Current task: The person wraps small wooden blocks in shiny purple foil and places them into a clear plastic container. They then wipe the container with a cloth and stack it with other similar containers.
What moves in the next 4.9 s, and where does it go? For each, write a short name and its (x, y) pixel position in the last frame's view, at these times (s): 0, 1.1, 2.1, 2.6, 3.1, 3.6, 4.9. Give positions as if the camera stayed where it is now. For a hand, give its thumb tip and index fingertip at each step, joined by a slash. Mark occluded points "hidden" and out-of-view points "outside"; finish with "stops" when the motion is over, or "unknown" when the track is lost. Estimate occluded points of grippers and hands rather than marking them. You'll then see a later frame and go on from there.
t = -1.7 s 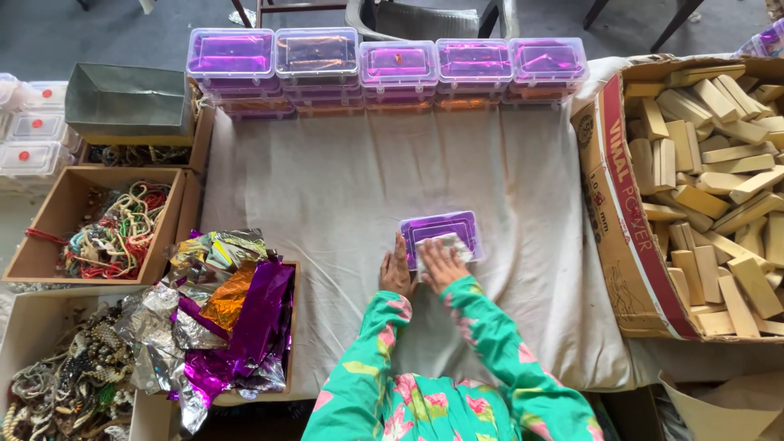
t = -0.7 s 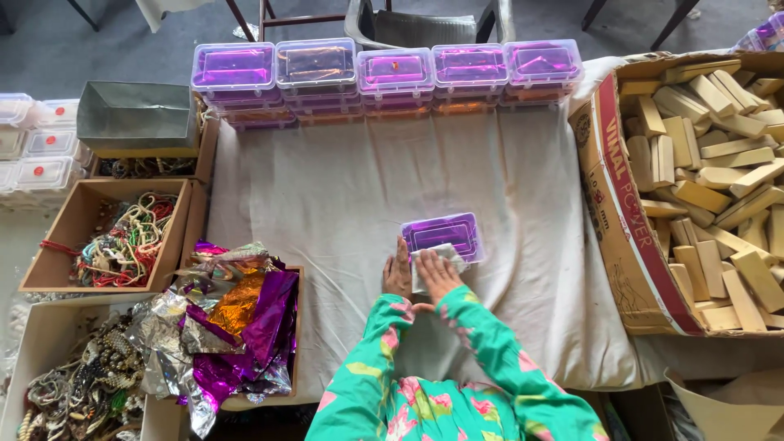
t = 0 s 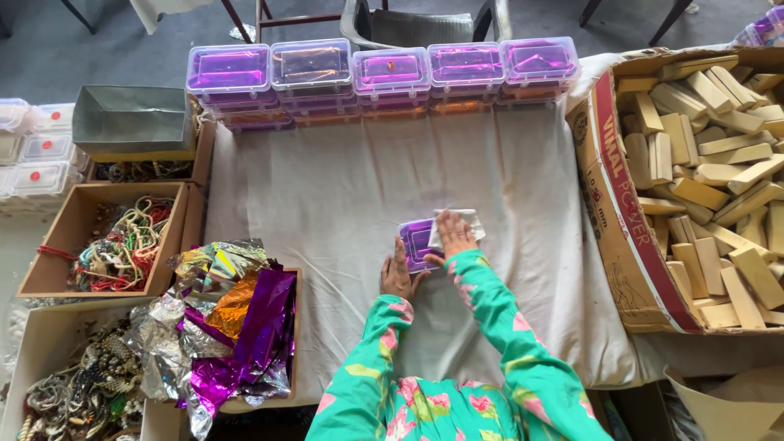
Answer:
clear plastic container with purple foil blocks: (437, 241) (442, 244) (443, 237) (456, 222) (466, 190) (428, 72) (405, 60)
small white cloth: (458, 228) (464, 252) (537, 260) (537, 260) (537, 260) hidden hidden
left hand: (427, 271)/(399, 242) (433, 274)/(401, 242) (430, 259)/(402, 241) (425, 241)/(399, 236) (424, 259)/(401, 232) (426, 268)/(399, 229) (426, 266)/(398, 228)
right hand: (420, 267)/(432, 220) (450, 277)/(454, 245) (454, 271)/(470, 235) (488, 244)/(512, 236) (484, 204)/(480, 204) (443, 79)/(439, 87) (390, 129)/(400, 77)

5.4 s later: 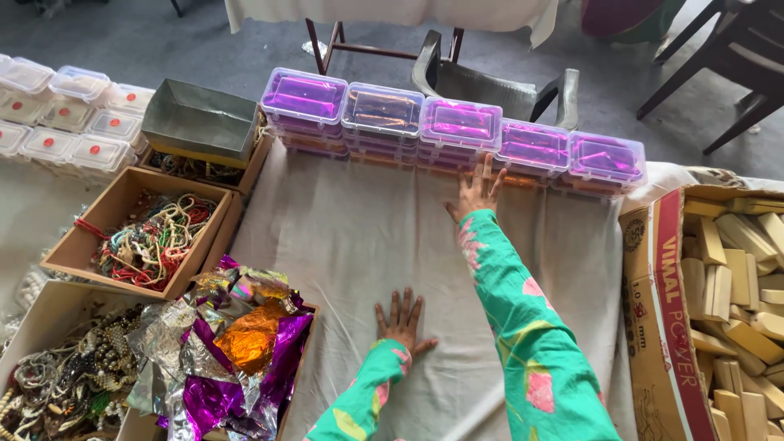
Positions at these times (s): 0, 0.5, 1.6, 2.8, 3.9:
small white cloth: hidden (568, 378) (483, 359) (471, 348) (466, 351)
left hand: (437, 342)/(419, 295) (439, 348)/(422, 301) (473, 359)/(464, 352) (460, 348)/(452, 343) (455, 346)/(447, 344)
right hand: (444, 207)/(460, 164) (511, 363)/(531, 328) (578, 377)/(580, 360) outside outside

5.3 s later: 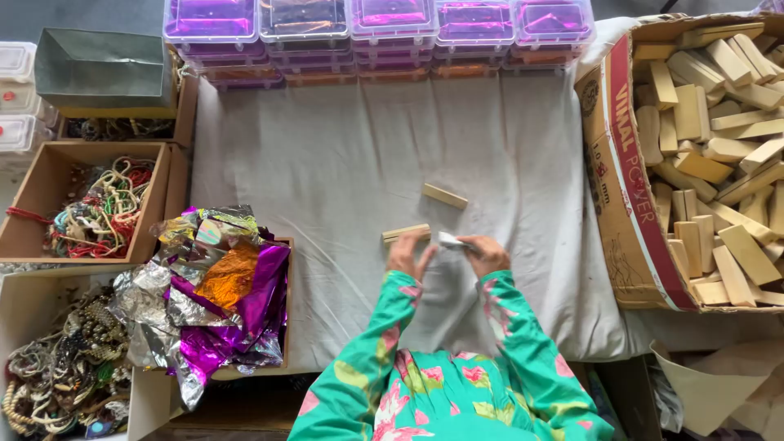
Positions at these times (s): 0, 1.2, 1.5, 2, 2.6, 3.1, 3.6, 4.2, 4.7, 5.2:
small white cloth: (452, 240) (448, 225) (441, 226) (441, 228) (448, 224) (450, 221) (431, 224) (448, 214) stops
pale wooden block: (405, 234) (429, 239) (427, 239) (424, 244) (429, 237) (433, 234) (440, 223) (432, 234) stops
left hand: (437, 248)/(425, 234) (417, 238)/(424, 232) (417, 239)/(424, 232) (416, 240)/(423, 234) (415, 236)/(423, 229) (416, 235)/(423, 227) (428, 248)/(427, 228) stops
right hand: (463, 251)/(460, 237) (448, 243)/(432, 225) (443, 244)/(433, 226) (441, 237)/(437, 221) (454, 245)/(437, 224) (458, 236)/(446, 215) (448, 241)/(432, 223) (453, 235)/(439, 218) (457, 230)/(442, 213) (465, 234)/(448, 216)

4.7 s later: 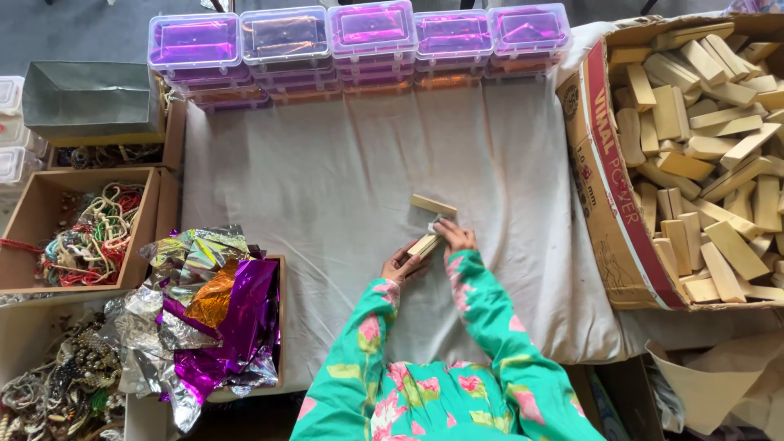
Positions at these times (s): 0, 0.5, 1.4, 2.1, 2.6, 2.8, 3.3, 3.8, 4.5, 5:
small white cloth: (437, 228) (443, 229) (420, 246) (432, 232) (421, 240) (443, 218) (435, 227) (438, 218) (435, 233) (433, 244)
pale wooden block: (424, 246) (429, 248) (438, 241) (430, 235) (436, 232) (429, 239) (429, 241) (428, 240) (450, 244) (423, 240)
left hand: (417, 256)/(416, 241) (421, 260)/(420, 243) (415, 256)/(401, 223) (421, 247)/(411, 245) (406, 239)/(415, 240) (410, 240)/(417, 241) (428, 257)/(419, 242) (426, 257)/(414, 242) (442, 273)/(437, 254) (430, 264)/(398, 223)
right hand: (448, 242)/(432, 226) (456, 246)/(439, 229) (435, 268)/(415, 248) (439, 253)/(426, 232) (439, 257)/(419, 240) (450, 239)/(435, 222) (448, 248)/(428, 233) (442, 231)/(435, 218) (469, 217)/(450, 211) (430, 243)/(421, 231)

